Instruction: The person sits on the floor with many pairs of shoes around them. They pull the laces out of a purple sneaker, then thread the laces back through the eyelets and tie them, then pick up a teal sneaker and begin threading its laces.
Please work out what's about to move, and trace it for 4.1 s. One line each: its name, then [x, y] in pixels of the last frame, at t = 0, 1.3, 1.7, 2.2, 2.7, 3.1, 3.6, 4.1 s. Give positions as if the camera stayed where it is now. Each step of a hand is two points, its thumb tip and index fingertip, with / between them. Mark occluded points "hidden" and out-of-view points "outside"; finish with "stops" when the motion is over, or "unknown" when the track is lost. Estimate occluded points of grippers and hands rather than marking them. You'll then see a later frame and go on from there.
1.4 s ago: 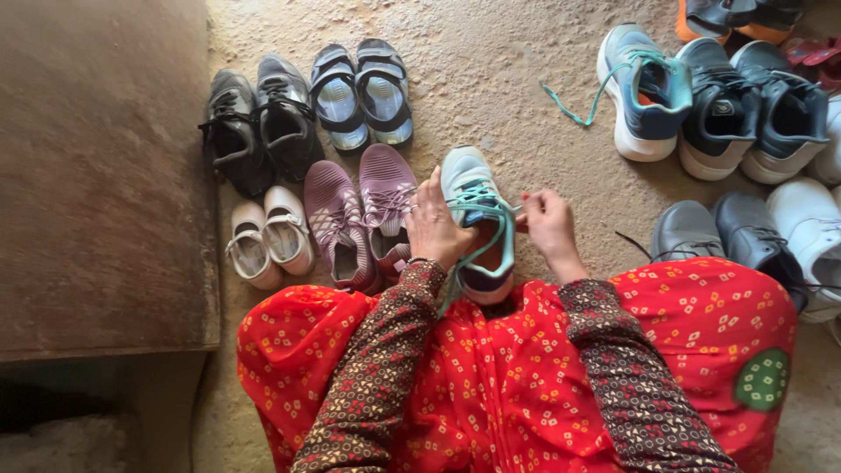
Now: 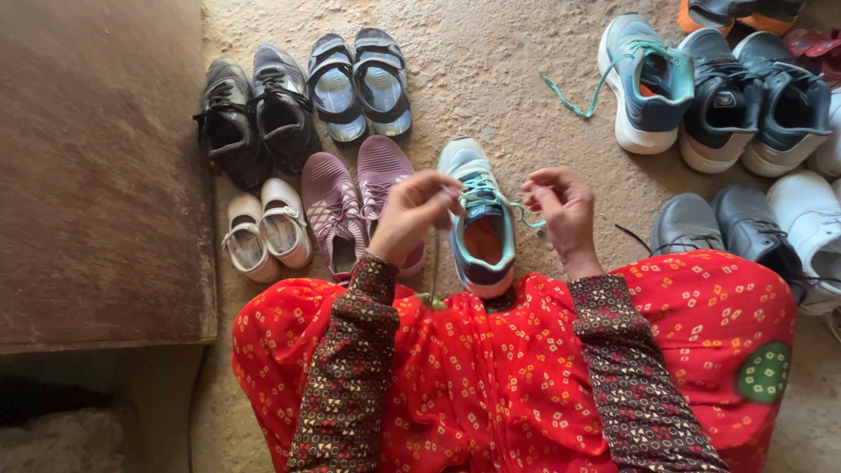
turquoise shoelace: [482, 196] [480, 201] [472, 195] [471, 195] [466, 192] [466, 193] [467, 192] [471, 200]
left hand: [450, 196]/[457, 192] [432, 200]/[440, 194] [468, 221]/[452, 205] [446, 214]/[451, 205] [451, 214]/[451, 206] [451, 216]/[451, 207] [448, 220]/[452, 213] [414, 188]/[414, 193]
right hand: [536, 186]/[530, 183] [517, 190]/[513, 177] [475, 230]/[475, 220] [474, 217]/[477, 213] [463, 225]/[470, 216] [461, 223]/[467, 216] [465, 217]/[466, 210] [515, 182]/[506, 180]

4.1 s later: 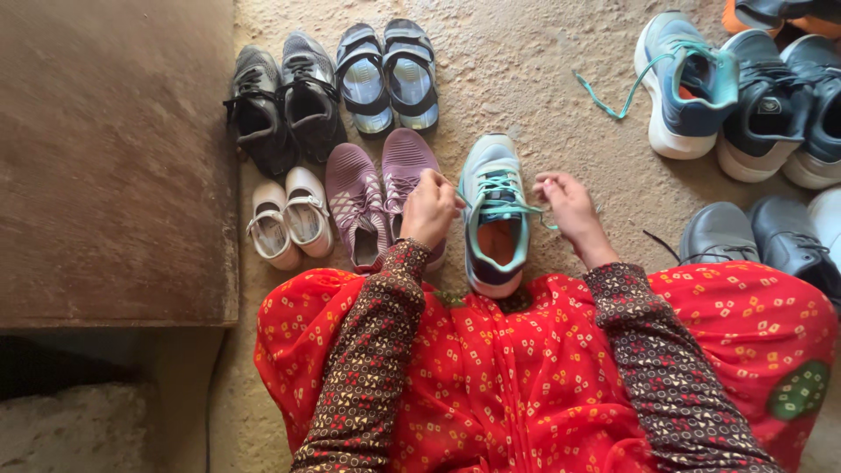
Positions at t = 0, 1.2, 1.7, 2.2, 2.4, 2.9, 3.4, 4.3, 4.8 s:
left hand: [445, 183]/[444, 189] [473, 236]/[494, 236] [458, 189]/[471, 175] [462, 209]/[492, 187] [476, 222]/[508, 205] [484, 214]/[505, 201] [492, 209]/[505, 196] [502, 208]/[503, 211] [482, 189]/[486, 182]
right hand: [546, 182]/[536, 179] [578, 173]/[567, 163] [464, 264]/[454, 258] [485, 239]/[471, 228] [525, 188]/[513, 175] [501, 233]/[510, 220] [553, 184]/[537, 193] [530, 194]/[529, 189] [557, 176]/[548, 160]

